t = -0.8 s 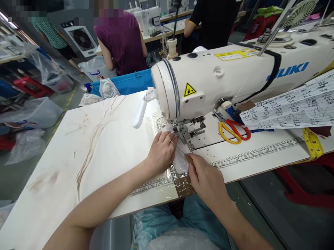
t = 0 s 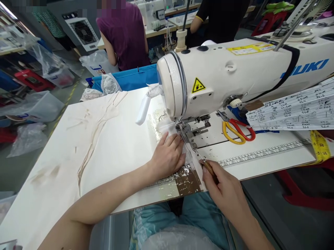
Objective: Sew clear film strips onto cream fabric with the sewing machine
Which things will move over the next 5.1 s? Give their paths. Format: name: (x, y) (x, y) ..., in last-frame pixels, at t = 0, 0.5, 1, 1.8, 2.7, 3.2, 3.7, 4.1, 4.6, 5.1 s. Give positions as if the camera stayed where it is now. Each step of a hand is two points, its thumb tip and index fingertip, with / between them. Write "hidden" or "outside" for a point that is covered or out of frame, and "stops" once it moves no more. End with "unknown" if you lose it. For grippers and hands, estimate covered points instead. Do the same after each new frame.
wooden-handled awl: (207, 166) (213, 166) (213, 163) (186, 160) (204, 153) hidden hidden hidden (159, 166) (156, 206)
sheer cream fabric piece: (172, 137) (170, 132) (168, 131) (168, 127) (168, 115) (147, 131) (98, 168) outside (111, 182) (135, 210)
left hand: (184, 153)/(184, 141) (183, 156)/(184, 142) (184, 156)/(184, 142) (179, 147)/(181, 138) (162, 118)/(163, 111) unknown
right hand: (206, 169)/(200, 164) (210, 168)/(204, 163) (211, 168)/(210, 154) (183, 156)/(180, 151) (202, 161)/(196, 148) unknown

